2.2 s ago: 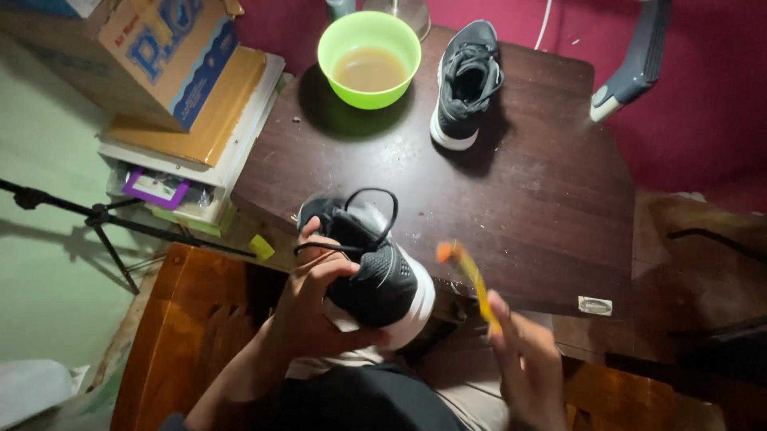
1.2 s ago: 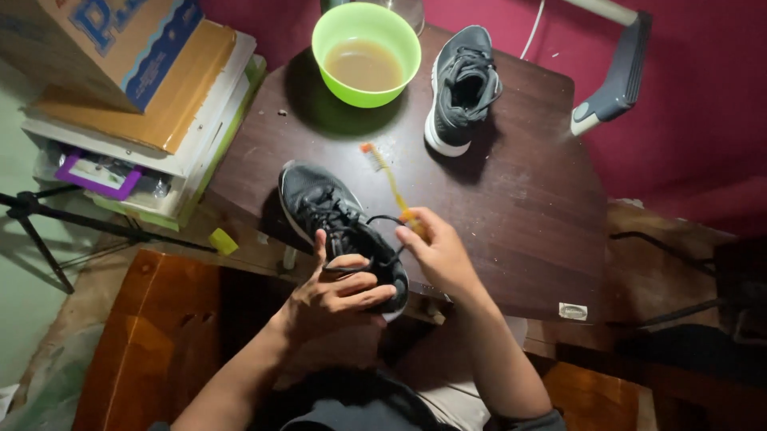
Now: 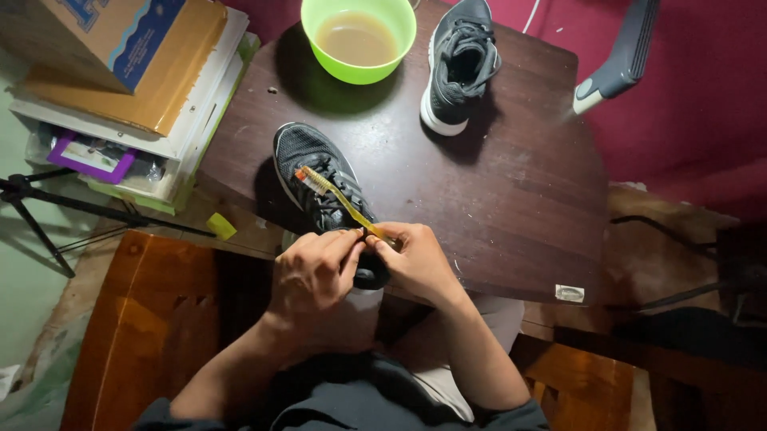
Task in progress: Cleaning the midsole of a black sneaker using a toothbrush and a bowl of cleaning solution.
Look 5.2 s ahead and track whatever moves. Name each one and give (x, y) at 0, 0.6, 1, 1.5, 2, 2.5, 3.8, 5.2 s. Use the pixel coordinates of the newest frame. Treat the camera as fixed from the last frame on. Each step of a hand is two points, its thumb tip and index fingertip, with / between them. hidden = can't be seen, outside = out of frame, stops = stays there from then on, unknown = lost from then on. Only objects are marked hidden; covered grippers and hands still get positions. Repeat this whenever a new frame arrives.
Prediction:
black sneaker with white sole: (326, 201) (332, 199) (331, 199) (335, 195) (332, 191) (325, 196) (330, 226) (384, 211)
yellow toothbrush: (348, 207) (341, 218) (344, 207) (393, 169) (387, 33) (392, 31) (394, 22) (437, 241)
left hand: (362, 242)/(360, 237) (356, 258)/(366, 236) (369, 239)/(372, 232) (411, 278)/(355, 257) (402, 258)/(371, 256) (350, 255)/(330, 269) (330, 323)/(303, 256) (399, 263)/(379, 248)
right hand: (369, 245)/(359, 234) (375, 245)/(359, 237) (376, 245)/(373, 241) (406, 212)/(389, 197) (415, 59)/(393, 34) (423, 53)/(404, 32) (415, 79)/(405, 37) (470, 294)/(454, 262)

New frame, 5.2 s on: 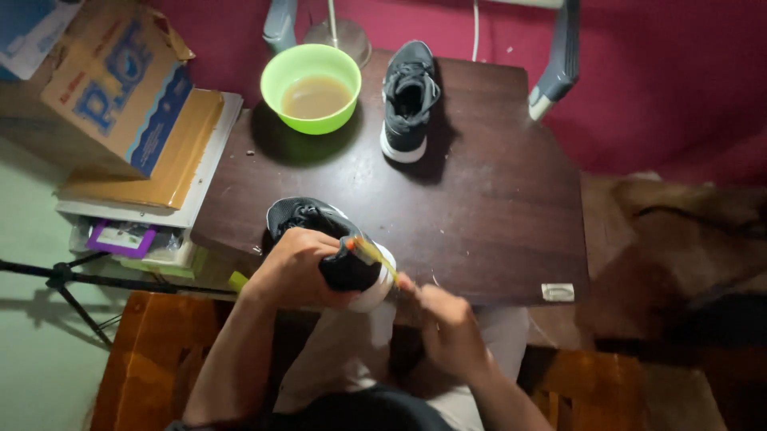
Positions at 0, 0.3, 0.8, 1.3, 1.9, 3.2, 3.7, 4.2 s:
black sneaker with white sole: (331, 243) (332, 247) (319, 251) (309, 258) (290, 265) (277, 278) (273, 283) (270, 281)
yellow toothbrush: (383, 262) (395, 253) (388, 276) (372, 306) (346, 289) (315, 300) (328, 254) (313, 288)
left hand: (353, 289)/(330, 277) (350, 300)/(327, 286) (332, 308)/(305, 301) (318, 316)/(282, 308) (290, 351)/(267, 331) (256, 361)/(236, 357) (245, 373)/(240, 362) (246, 368)/(233, 361)
right hand: (423, 307)/(402, 279) (442, 313)/(408, 265) (421, 310)/(405, 307) (411, 324)/(386, 310) (379, 309)/(356, 313) (367, 310)/(328, 303) (383, 282)/(340, 260) (344, 313)/(322, 308)

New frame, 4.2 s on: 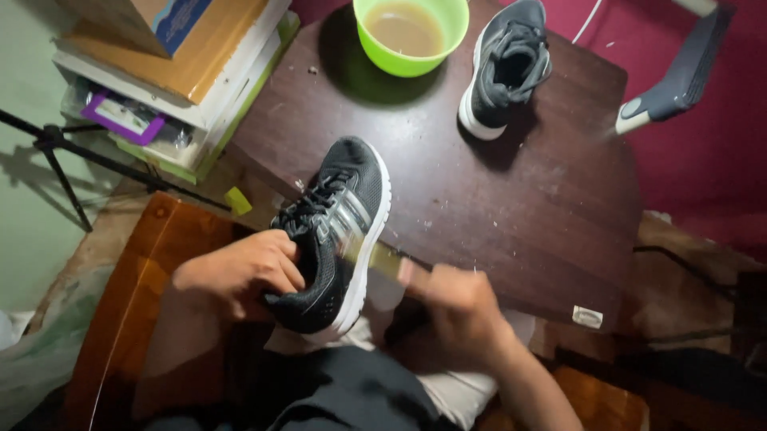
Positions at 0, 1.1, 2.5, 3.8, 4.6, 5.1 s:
yellow toothbrush: (386, 260) (399, 213) (405, 225) (411, 199) (380, 229) (393, 230)
left hand: (292, 324)/(277, 312) (306, 332)/(290, 319) (301, 338)/(286, 314) (245, 323)/(257, 302) (281, 337)/(274, 315) (253, 327)/(273, 321)
right hand: (420, 300)/(387, 283) (444, 251)/(410, 220) (448, 254)/(415, 238) (452, 239)/(423, 209) (422, 272)/(390, 236) (440, 285)/(401, 238)

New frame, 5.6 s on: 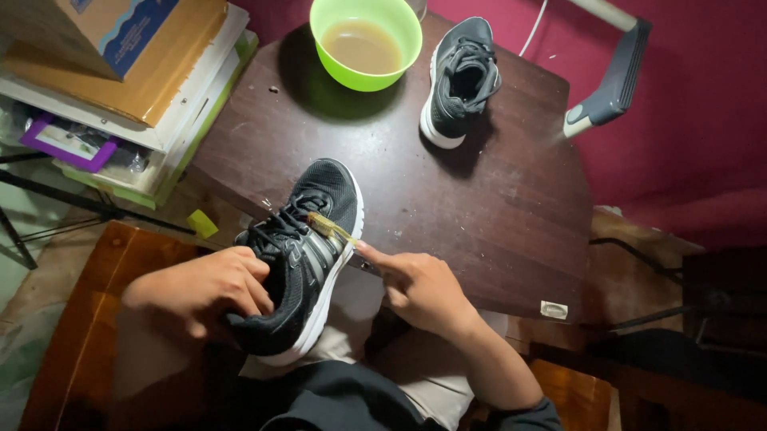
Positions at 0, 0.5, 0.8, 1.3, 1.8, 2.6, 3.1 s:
black sneaker with white sole: (302, 259) (299, 258) (296, 258) (297, 255) (298, 258) (336, 252) (338, 251)
yellow toothbrush: (346, 237) (367, 284) (325, 267) (345, 314) (357, 270) (373, 199) (370, 192)
left hand: (203, 346)/(235, 328) (196, 343)/(242, 330) (187, 340)/(235, 331) (217, 342)/(244, 332) (244, 349)/(236, 332) (319, 343)/(310, 342) (319, 343)/(317, 346)
right hand: (399, 285)/(356, 245) (427, 347)/(380, 292) (361, 325)/(337, 277) (403, 366)/(361, 323) (404, 299)/(371, 282) (409, 231)/(378, 204) (415, 233)/(377, 193)

